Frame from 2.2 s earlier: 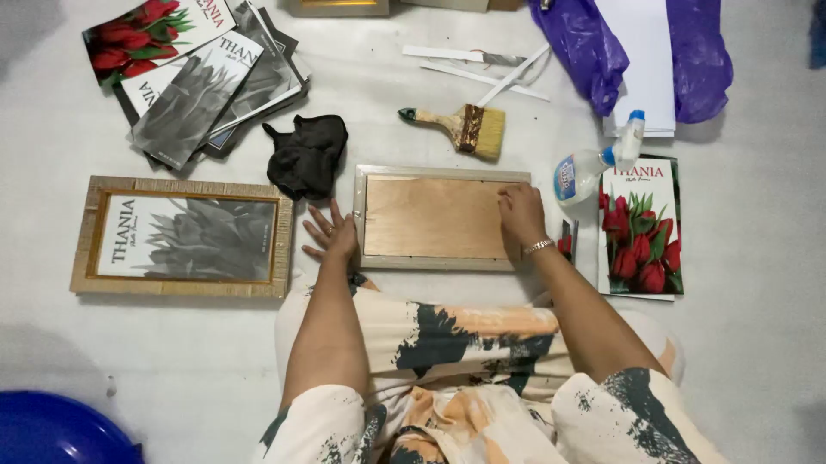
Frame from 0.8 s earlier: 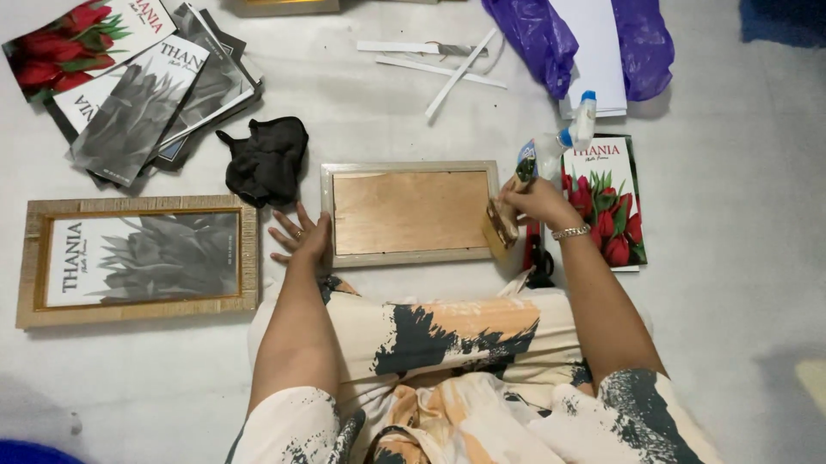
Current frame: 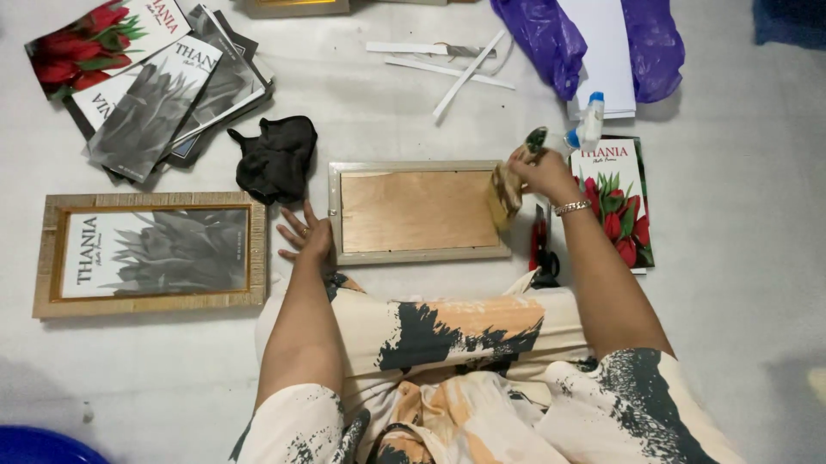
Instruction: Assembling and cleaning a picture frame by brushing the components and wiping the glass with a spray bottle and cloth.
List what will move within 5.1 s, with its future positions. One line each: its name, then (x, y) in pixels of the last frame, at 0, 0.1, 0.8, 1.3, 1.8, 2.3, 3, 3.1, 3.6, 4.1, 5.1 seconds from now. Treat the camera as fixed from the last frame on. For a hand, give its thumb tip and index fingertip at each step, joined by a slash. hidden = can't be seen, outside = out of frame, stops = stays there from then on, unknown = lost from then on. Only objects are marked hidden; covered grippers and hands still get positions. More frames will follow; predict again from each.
wide paintbrush with wooden handle: (512, 183) (508, 207) (513, 170) (426, 233) (444, 233) (373, 233) (373, 152) (374, 171) (368, 188) (482, 152) (348, 158)
left hand: (323, 220)/(303, 203) (323, 221)/(303, 203) (331, 219)/(304, 204) (329, 218)/(304, 204) (305, 200)/(302, 200) (256, 229)/(266, 222) (259, 221)/(275, 213) (260, 221)/(276, 212) (261, 216)/(277, 209) (262, 213)/(277, 206) (265, 211)/(283, 205)
right hand: (510, 163)/(514, 160) (503, 184)/(506, 185) (515, 168)/(515, 157) (417, 243)/(431, 234) (449, 246)/(455, 236) (361, 240)/(371, 232) (365, 153)/(372, 153) (359, 168)/(372, 163) (352, 179)/(361, 178) (478, 166)/(487, 154) (358, 171)/(347, 155)

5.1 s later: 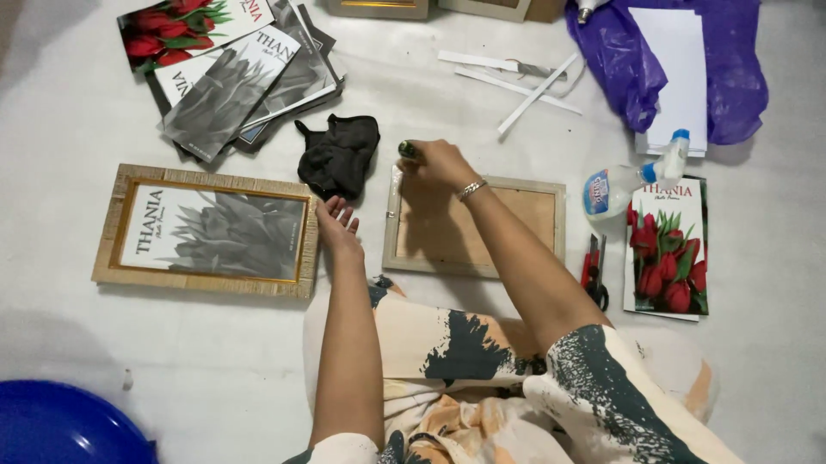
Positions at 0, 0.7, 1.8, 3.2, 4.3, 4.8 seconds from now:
wide paintbrush with wooden handle: (409, 159) (593, 216) (408, 233) (418, 216) (493, 183) (559, 193)
right hand: (415, 173)/(406, 155) (591, 208)/(601, 206) (414, 236)/(420, 223) (422, 215)/(429, 204) (495, 178)/(504, 175) (562, 185)/(574, 184)

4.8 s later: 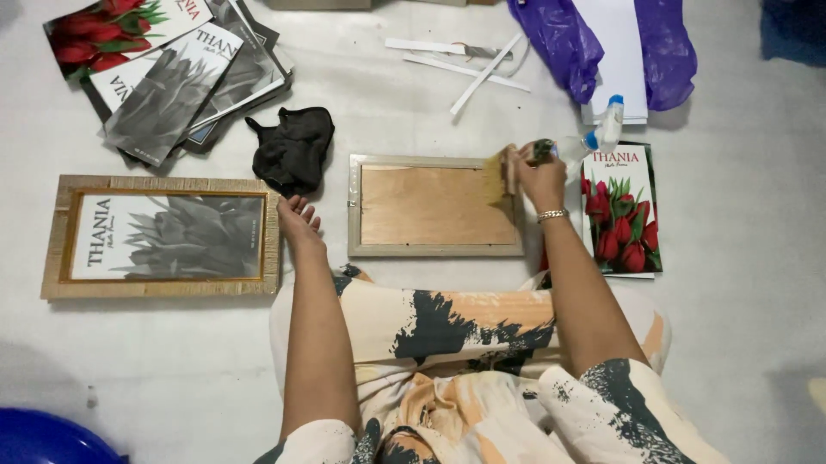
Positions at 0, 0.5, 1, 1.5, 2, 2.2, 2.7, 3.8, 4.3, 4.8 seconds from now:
wide paintbrush with wooden handle: (512, 170) (513, 165) (513, 112) (479, 116) stops
red utility knife: (545, 260) (545, 260) (545, 260) (545, 260) (545, 260) (545, 260) (545, 260) (555, 236) (516, 230) (500, 228)
black-handled scissors: (559, 250) (559, 250) (559, 250) (559, 250) (559, 250) (559, 250) (574, 216) (560, 208) stops
left hand: (280, 195)/(295, 195) (283, 193)/(297, 194) (284, 191)/(299, 193) (296, 188)/(310, 192) (306, 194)/(313, 199) (309, 201)/(312, 206) (327, 206)/(326, 212) (330, 201)/(330, 207) stops
right hand: (512, 161)/(523, 159) (514, 158)/(519, 155) (494, 114)/(496, 99) (456, 127)/(468, 112) (570, 239)/(574, 248) (533, 229)/(557, 235) (555, 223)/(564, 217) (513, 214)/(524, 211) (495, 222)/(501, 214) (498, 220)/(506, 212)

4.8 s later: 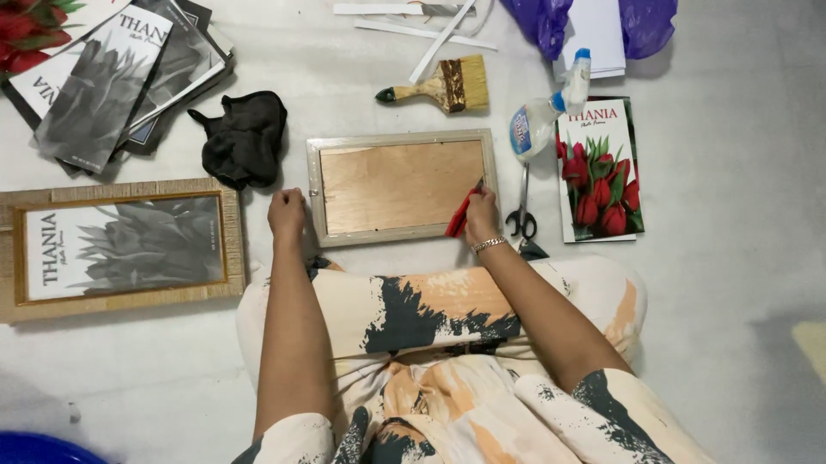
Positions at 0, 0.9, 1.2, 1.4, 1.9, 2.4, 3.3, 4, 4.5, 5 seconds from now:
red utility knife: (462, 211) (488, 195) (498, 192) (475, 184) (447, 154) (445, 154) (440, 151) (442, 134) (358, 165) (369, 151)
left hand: (299, 191)/(301, 197) (308, 193)/(300, 197) (309, 192)/(300, 196) (310, 191)/(300, 194) (309, 192)/(300, 195) (309, 192)/(300, 196) (308, 191)/(301, 196) (309, 190)/(300, 195) (322, 192)/(299, 194) (329, 194)/(300, 190)
right hand: (475, 195)/(484, 185) (486, 181)/(487, 184) (494, 176)/(491, 180) (474, 164)/(471, 153) (457, 163)/(451, 149) (455, 165)/(450, 150) (450, 158)/(448, 150) (429, 146)/(416, 140) (373, 172)/(363, 159) (383, 164)/(379, 145)

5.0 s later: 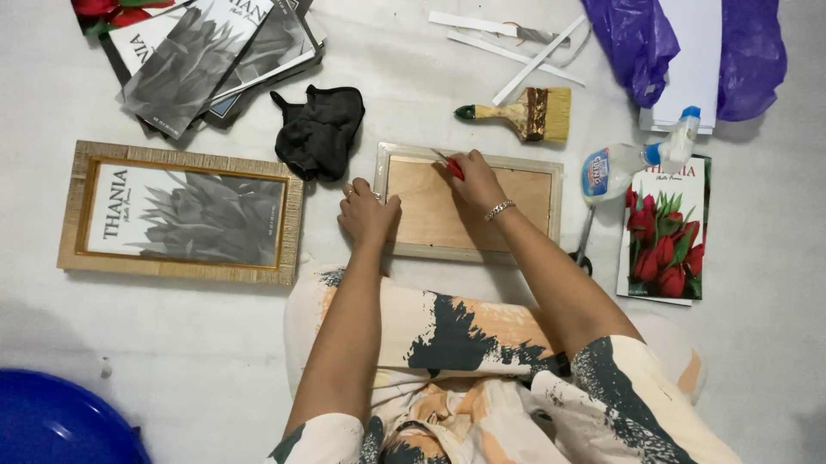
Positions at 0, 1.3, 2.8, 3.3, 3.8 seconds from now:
red utility knife: (452, 166) (406, 173) (395, 167) (432, 204) (469, 220)
left hand: (395, 199)/(367, 190) (397, 201)/(370, 182) (367, 192)/(371, 192) (383, 200)/(375, 195) (393, 213)/(369, 188)
right hand: (452, 178)/(451, 159) (407, 183)/(401, 162) (374, 189)/(383, 190) (443, 215)/(434, 203) (451, 220)/(454, 220)

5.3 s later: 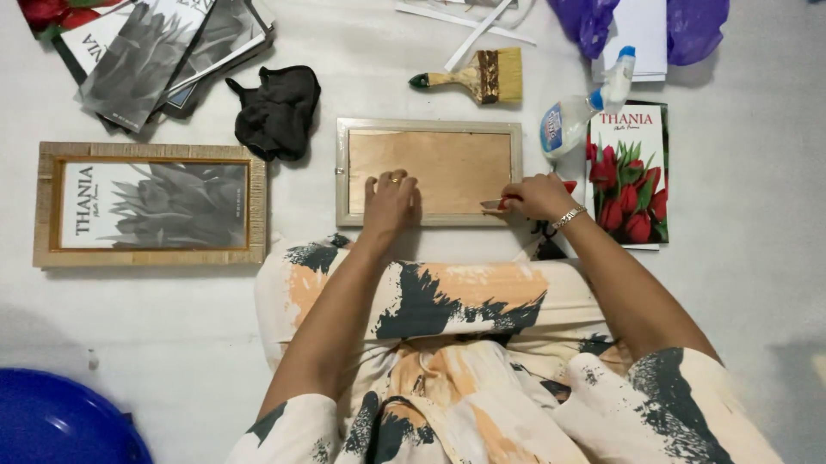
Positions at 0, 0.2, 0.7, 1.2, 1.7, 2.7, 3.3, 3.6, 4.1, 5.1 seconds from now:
red utility knife: (516, 198) (517, 197) (523, 196) (510, 194) (537, 192) (515, 190) (516, 190) (528, 210) (525, 203) (531, 196)
left hand: (413, 195)/(416, 184) (422, 212)/(426, 207) (424, 211)/(427, 208) (425, 214)/(428, 209) (420, 218)/(426, 208) (418, 223)/(425, 204) (420, 223)/(426, 205) (422, 222)/(424, 205) (423, 215)/(429, 202) (437, 197)/(438, 192)
right hand: (508, 202)/(507, 196) (503, 205)/(502, 197) (491, 202)/(499, 199) (505, 204)/(504, 187) (529, 180)/(536, 177) (510, 201)/(520, 202) (510, 201)/(520, 204) (520, 198)/(522, 204) (528, 186)/(524, 209) (535, 174)/(529, 196)

